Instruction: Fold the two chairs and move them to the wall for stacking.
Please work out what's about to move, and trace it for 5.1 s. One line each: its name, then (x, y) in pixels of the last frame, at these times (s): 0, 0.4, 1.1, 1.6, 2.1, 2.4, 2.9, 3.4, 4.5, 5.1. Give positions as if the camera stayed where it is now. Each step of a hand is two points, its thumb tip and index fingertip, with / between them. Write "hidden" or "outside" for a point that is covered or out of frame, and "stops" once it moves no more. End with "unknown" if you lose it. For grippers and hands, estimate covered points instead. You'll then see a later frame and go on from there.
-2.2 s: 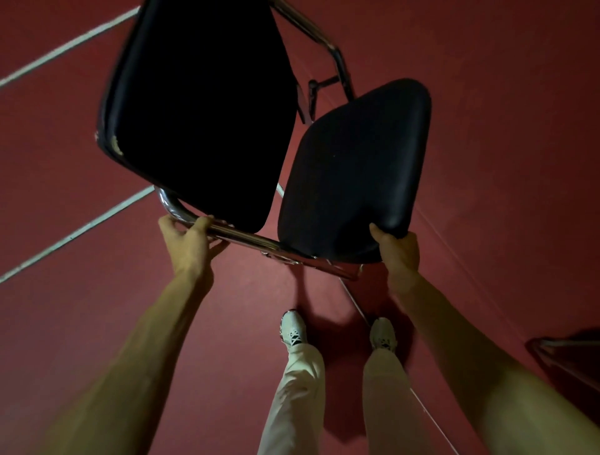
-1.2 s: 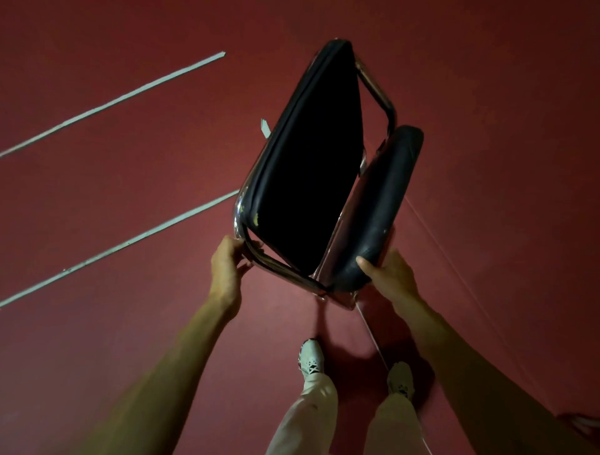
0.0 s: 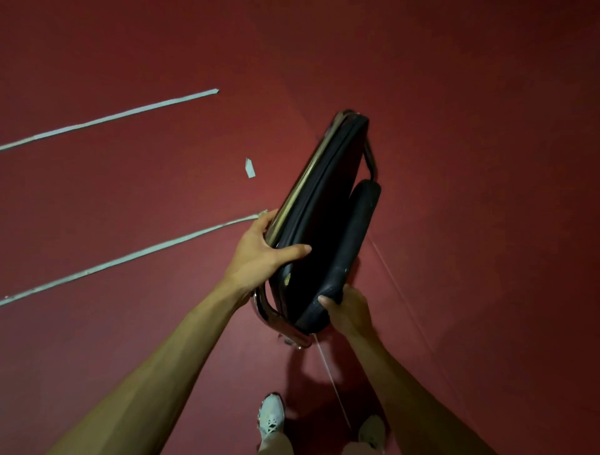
black padded folding chair with chrome frame: (319, 230) (352, 210) (289, 212) (296, 198) (367, 183) (423, 199) (507, 223) (555, 162) outside outside
left hand: (308, 252)/(291, 215) (350, 225)/(330, 197) (275, 217)/(256, 218) (289, 196)/(273, 205) (396, 171)/(388, 197) (476, 191)/(475, 209) (543, 193)/(539, 204) (581, 139)/(581, 147) outside outside
right hand: (317, 292)/(324, 295) (352, 278)/(357, 274) (333, 238)/(334, 235) (334, 213)/(334, 213) (379, 171)/(364, 175) (418, 177)/(396, 180) (501, 176)/(480, 175) (538, 143)/(527, 148) outside outside

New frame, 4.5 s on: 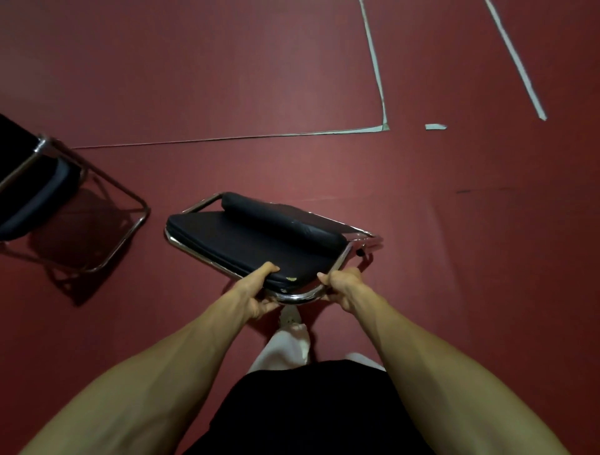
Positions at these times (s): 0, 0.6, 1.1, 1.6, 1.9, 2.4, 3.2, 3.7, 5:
black padded folding chair with chrome frame: (270, 244) (299, 446) outside outside outside outside outside hidden hidden
left hand: (284, 271)/(281, 279) outside outside outside outside outside unknown
right hand: (316, 279)/(321, 279) outside outside outside outside outside outside unknown

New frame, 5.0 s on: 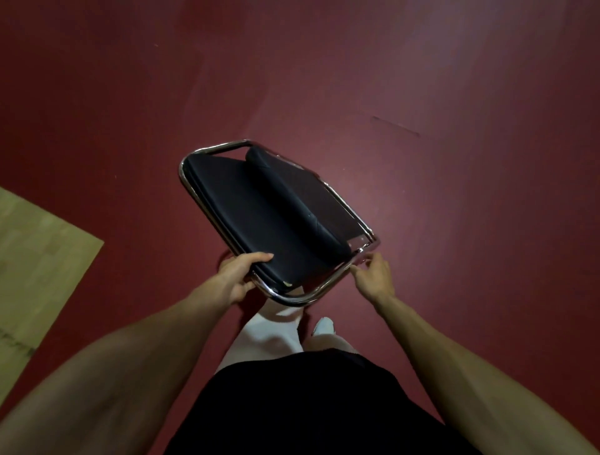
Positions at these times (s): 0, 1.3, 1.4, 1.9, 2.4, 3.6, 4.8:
black padded folding chair with chrome frame: (277, 220) (85, 362) (91, 377) (37, 441) outside outside outside
left hand: (274, 260)/(264, 255) (88, 397)/(79, 403) (96, 412)/(86, 420) outside outside outside outside
right hand: (353, 266)/(360, 259) (169, 381)/(195, 354) (178, 387)/(201, 351) (157, 425)/(172, 395) outside outside outside

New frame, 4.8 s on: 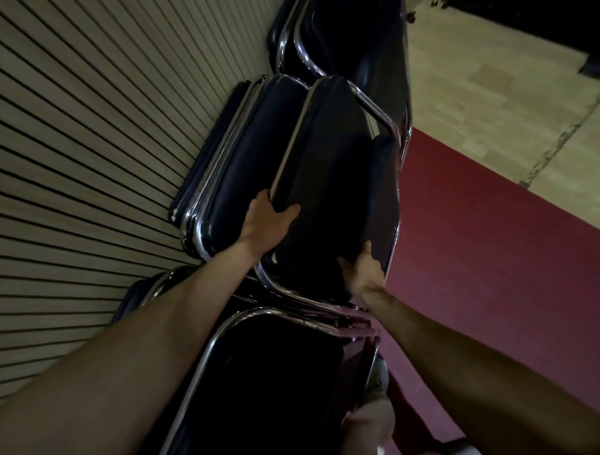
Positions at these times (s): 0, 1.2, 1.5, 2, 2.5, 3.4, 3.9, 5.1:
black padded folding chair with chrome frame: (336, 197) outside hidden hidden hidden hidden hidden hidden

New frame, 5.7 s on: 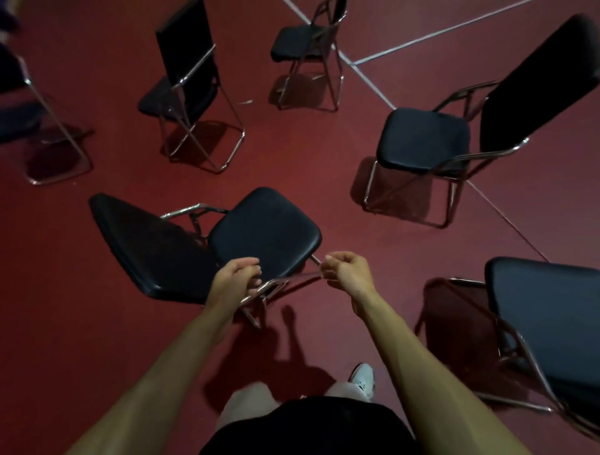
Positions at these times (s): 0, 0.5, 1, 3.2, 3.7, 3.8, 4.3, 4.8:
black padded folding chair with chrome frame: (220, 253) (220, 253) (220, 253) hidden (193, 274) (185, 273) (159, 282) (156, 284)
left hand: (254, 268)/(260, 261) (231, 283)/(234, 278) (224, 281)/(228, 277) unknown
right hand: (327, 259)/(325, 262) (283, 233)/(282, 233) (264, 236)/(265, 234) unknown

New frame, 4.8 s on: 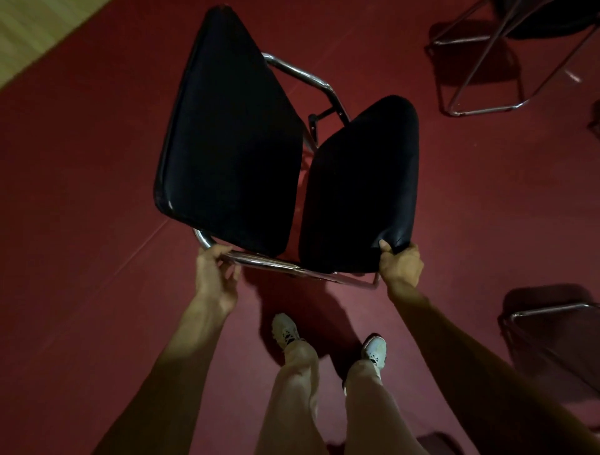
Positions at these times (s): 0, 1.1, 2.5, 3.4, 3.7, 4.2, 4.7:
black padded folding chair with chrome frame: (298, 174) (280, 142) (259, 87) (105, 162) (46, 171) outside outside
left hand: (232, 249)/(229, 240) (178, 161)/(218, 167) (224, 72)/(212, 88) (78, 205)/(90, 204) (5, 203)/(35, 206) outside outside
right hand: (385, 242)/(401, 245) (314, 230)/(335, 213) (269, 170)/(294, 170) (91, 257)/(97, 259) (24, 251)/(33, 256) outside outside

